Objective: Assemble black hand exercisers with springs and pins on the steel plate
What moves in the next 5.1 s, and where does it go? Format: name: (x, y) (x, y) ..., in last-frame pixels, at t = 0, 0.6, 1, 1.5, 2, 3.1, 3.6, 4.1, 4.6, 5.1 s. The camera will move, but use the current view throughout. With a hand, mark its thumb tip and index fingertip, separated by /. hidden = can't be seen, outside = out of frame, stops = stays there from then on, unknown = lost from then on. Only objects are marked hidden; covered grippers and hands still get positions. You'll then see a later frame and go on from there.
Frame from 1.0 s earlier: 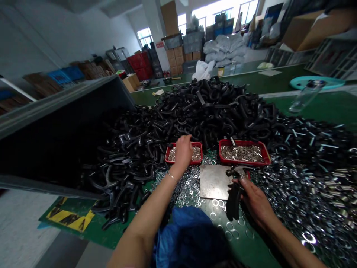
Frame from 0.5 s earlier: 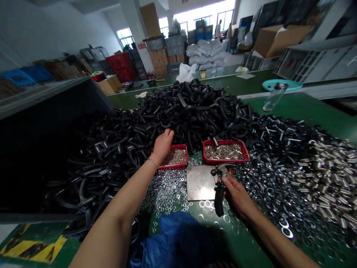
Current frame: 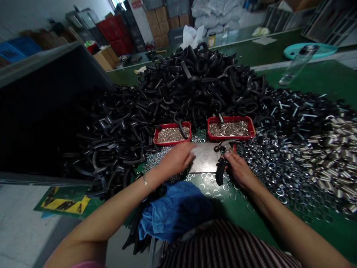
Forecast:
black exerciser handle with hooked head and spring: (220, 169) (221, 170) (220, 169) (221, 168) (224, 166) (223, 171) (202, 160) (200, 155) (200, 155) (207, 149)
curved black exerciser handle: (181, 129) (181, 129) (181, 129) (178, 129) (209, 161) (219, 160) (201, 167) (206, 165) stops
blue cloth: (174, 211) (191, 218) (196, 207) stops
left hand: (190, 158)/(196, 148) (226, 248)/(237, 226) (208, 172)/(208, 171) (179, 118)/(177, 121) (212, 142)/(215, 148) (231, 168)/(219, 158) (212, 157)/(199, 148) (218, 124)/(218, 126) (217, 121)/(217, 121) (205, 151)/(205, 153)
right hand: (225, 154)/(222, 158) (224, 155)/(223, 161) (224, 154)/(223, 161) (225, 153)/(225, 159) (224, 146)/(225, 151) (224, 156)/(221, 159) (226, 133)/(225, 133) (226, 125)/(225, 125) (231, 123)/(228, 122) (224, 164)/(223, 167)

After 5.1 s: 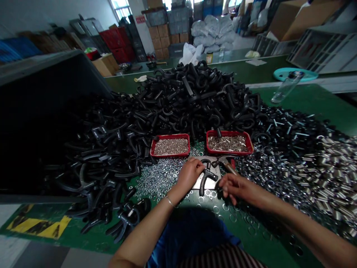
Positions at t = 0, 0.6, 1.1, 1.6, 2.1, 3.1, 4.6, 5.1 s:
black exerciser handle with hooked head and spring: (205, 164) (208, 163) (208, 168) (204, 168) (205, 167) (217, 178) (214, 180) (213, 177)
wooden-handled claw hammer: (232, 171) (232, 171) (235, 174) (238, 177) (242, 179) (288, 184) stops
red-handled screwdriver: (233, 164) (233, 164) hidden hidden hidden (231, 169) (211, 153) (226, 156)
left hand: (204, 166)/(203, 168) (209, 170)/(208, 171) (208, 181)/(209, 167) (202, 181)/(207, 167) (203, 181)/(206, 168) (205, 174)/(202, 165) (207, 179)/(202, 167) (208, 179)/(202, 167)
right hand: (224, 183)/(223, 185) (228, 184)/(223, 184) (215, 163)/(216, 165) (213, 165)/(213, 165) (233, 174)/(237, 173) (232, 168)/(238, 171) (209, 151)/(210, 157) (223, 160)/(228, 162)

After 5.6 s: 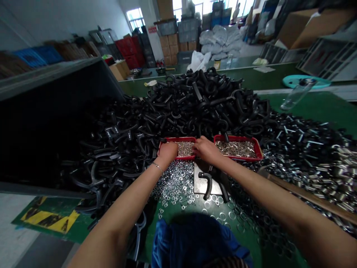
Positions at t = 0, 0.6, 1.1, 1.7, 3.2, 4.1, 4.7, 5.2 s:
wooden-handled claw hammer: (304, 195) (304, 195) (304, 195) (304, 195) (300, 188) (242, 186) (259, 190) (260, 189)
left hand: (175, 148)/(175, 149) (176, 142)/(179, 142) (194, 176)/(196, 175) (202, 180)/(201, 180) (195, 158)/(198, 156) (186, 144)/(186, 144) (212, 160)/(213, 162) (212, 165)/(212, 165)
right hand: (194, 150)/(196, 151) (186, 144)/(187, 145) (215, 160)/(216, 162) (215, 174)/(215, 175) (295, 196)/(298, 192) (238, 185)/(235, 184) (253, 188)/(249, 188) (252, 186)/(246, 182)

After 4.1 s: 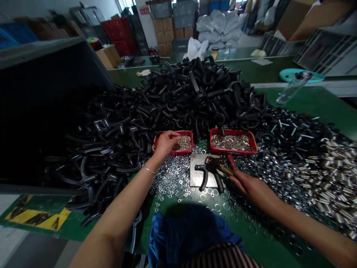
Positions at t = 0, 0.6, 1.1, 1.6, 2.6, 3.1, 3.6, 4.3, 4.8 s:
black exerciser handle with hooked head and spring: (218, 178) (218, 178) (218, 177) (218, 177) (217, 179) (135, 226) (135, 219) (124, 220) (124, 220)
curved black exerciser handle: (205, 176) (205, 176) (205, 178) (204, 175) (202, 169) (117, 227) (121, 214) (109, 220) (109, 220)
wooden-handled claw hammer: (237, 179) (253, 183) (255, 182) (256, 162) hidden hidden (285, 195) stops
left hand: (182, 138)/(181, 138) (207, 154)/(209, 156) (207, 159)/(208, 159) (209, 172)/(210, 165) (209, 180)/(204, 177) (119, 235)/(120, 224) (125, 220)/(123, 211) (146, 221)/(145, 214) (170, 191)/(170, 187)
right hand: (233, 178)/(230, 177) (247, 181)/(242, 181) (246, 179)/(240, 175) (243, 168)/(236, 151) unknown

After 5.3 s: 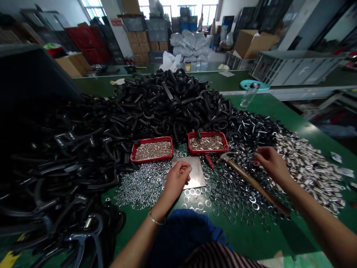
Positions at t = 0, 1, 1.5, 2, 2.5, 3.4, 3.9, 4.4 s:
metal spring with black adjuster knob: (255, 155) (206, 163) (206, 177) (202, 177) (197, 169) (203, 173) (199, 174) (203, 177)
curved black exerciser handle: hidden hidden hidden hidden (114, 188) (192, 175) (196, 180) (199, 184)
left hand: (192, 167)/(190, 167) (205, 169)/(204, 168) (206, 171)/(204, 170) (203, 186)/(208, 183) (108, 187)/(119, 182) (200, 175)/(195, 171) (193, 180)/(196, 173) (197, 182)/(199, 175)
right hand: (254, 154)/(256, 152) (210, 160)/(210, 160) (209, 170)/(209, 171) (205, 175)/(202, 174) (199, 164)/(201, 161) (202, 173)/(203, 169) (201, 172)/(204, 172) (205, 173)/(208, 174)

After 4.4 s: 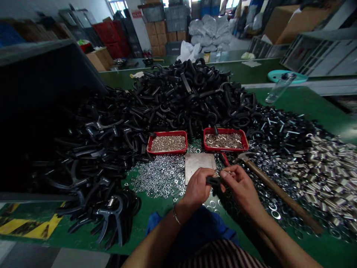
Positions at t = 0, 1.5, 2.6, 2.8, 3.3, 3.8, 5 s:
metal spring with black adjuster knob: (218, 176) (220, 174) (215, 168) (211, 182) (215, 173) (208, 172) (211, 158)
curved black exerciser handle: (213, 182) hidden (207, 187) (185, 169) (195, 162) (201, 167) (212, 165)
right hand: (221, 172)/(224, 173) (225, 167)/(225, 166) (213, 164)/(213, 168) (211, 179)/(212, 180) (217, 171)/(215, 170) (210, 174)/(208, 170) (271, 127)/(270, 126)

